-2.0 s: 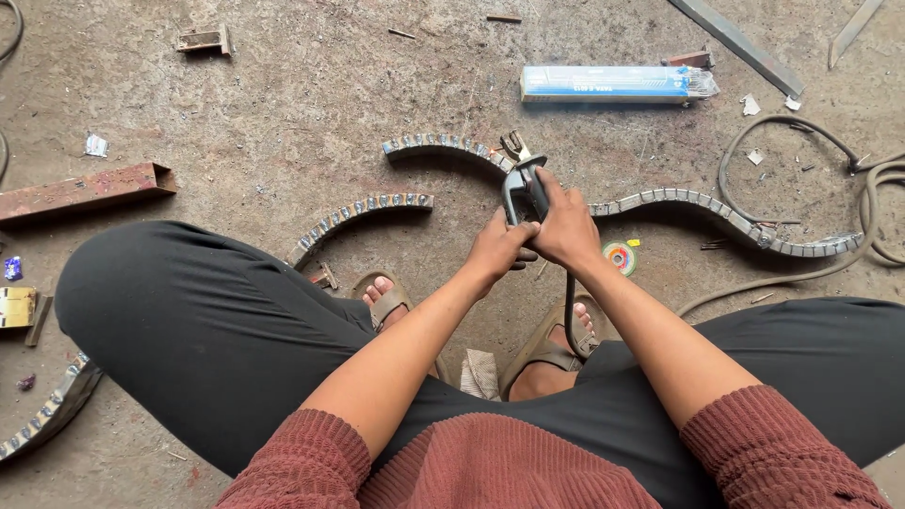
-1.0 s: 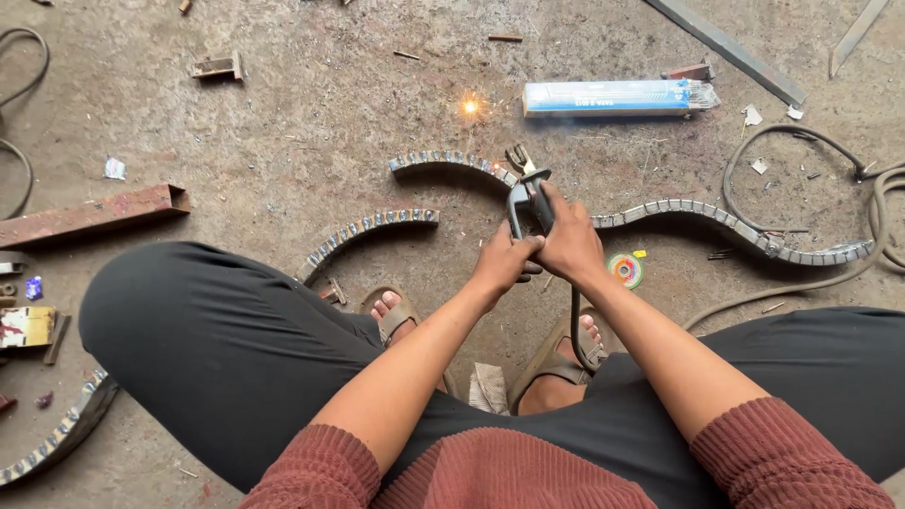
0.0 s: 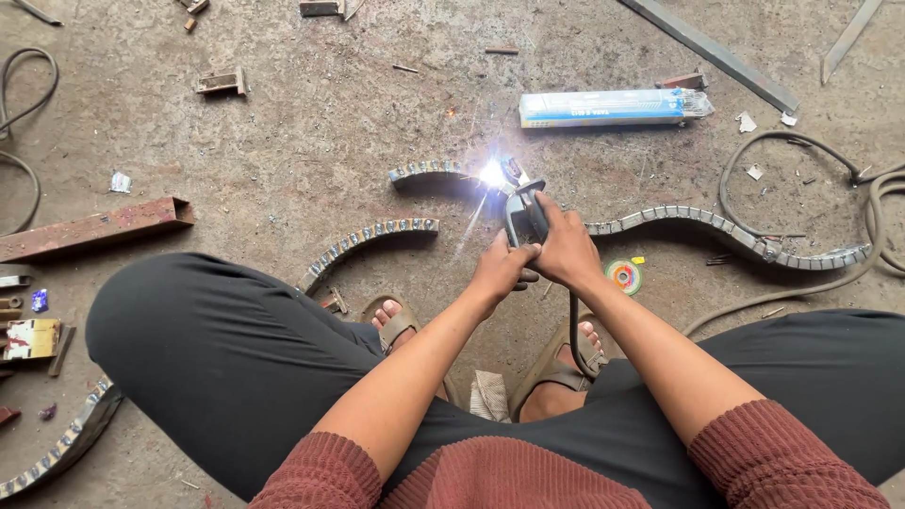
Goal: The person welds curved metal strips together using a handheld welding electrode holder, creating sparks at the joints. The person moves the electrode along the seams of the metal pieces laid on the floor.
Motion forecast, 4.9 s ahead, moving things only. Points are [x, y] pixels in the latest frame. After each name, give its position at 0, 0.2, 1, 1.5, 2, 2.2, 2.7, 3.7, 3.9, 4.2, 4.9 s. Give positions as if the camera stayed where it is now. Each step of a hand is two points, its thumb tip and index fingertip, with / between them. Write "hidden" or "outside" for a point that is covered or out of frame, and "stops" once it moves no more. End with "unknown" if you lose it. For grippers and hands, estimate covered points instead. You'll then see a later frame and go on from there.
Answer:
right hand: [535, 245]/[540, 190] [524, 246]/[540, 189] [530, 242]/[538, 188] [532, 242]/[541, 187] [534, 245]/[540, 188] [533, 244]/[539, 189] [530, 246]/[539, 189] [525, 244]/[537, 189] [526, 245]/[536, 190] [516, 244]/[534, 197] [525, 244]/[535, 190]

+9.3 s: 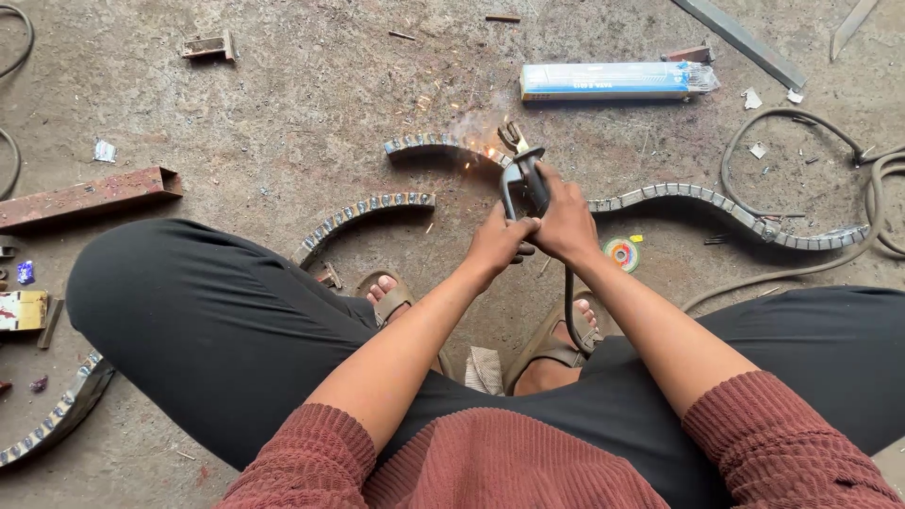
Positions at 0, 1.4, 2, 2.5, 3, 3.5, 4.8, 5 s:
black welding electrode holder: [523, 173] [522, 176] [536, 170] [546, 177] stops
left hand: [534, 221]/[523, 213] [534, 222]/[525, 215] [540, 221]/[531, 209] [554, 225]/[543, 220] stops
right hand: [522, 219]/[540, 161] [529, 220]/[539, 165] [535, 218]/[560, 160] [534, 223]/[571, 164] stops

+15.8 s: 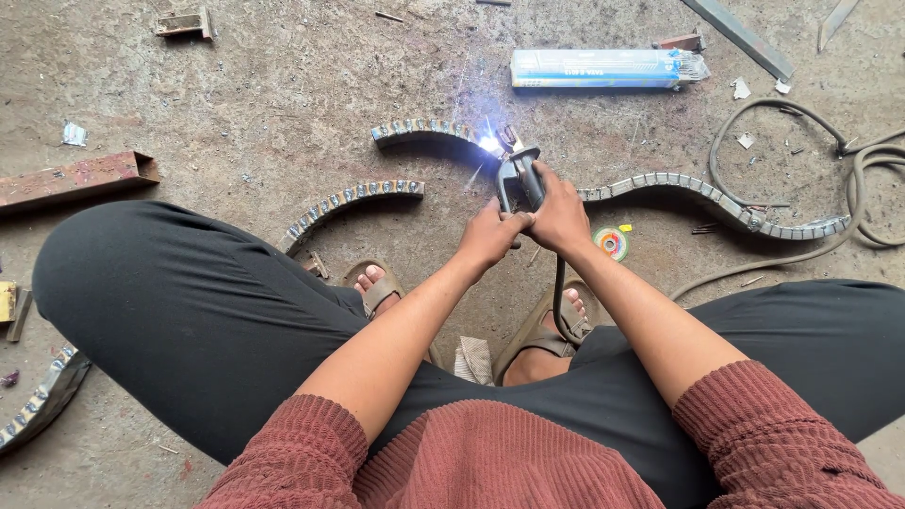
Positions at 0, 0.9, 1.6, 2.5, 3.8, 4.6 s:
right hand: [505, 217]/[540, 161] [506, 216]/[538, 161] [507, 214]/[542, 159] [506, 218]/[538, 162] [519, 222]/[561, 165] [518, 221]/[551, 169]

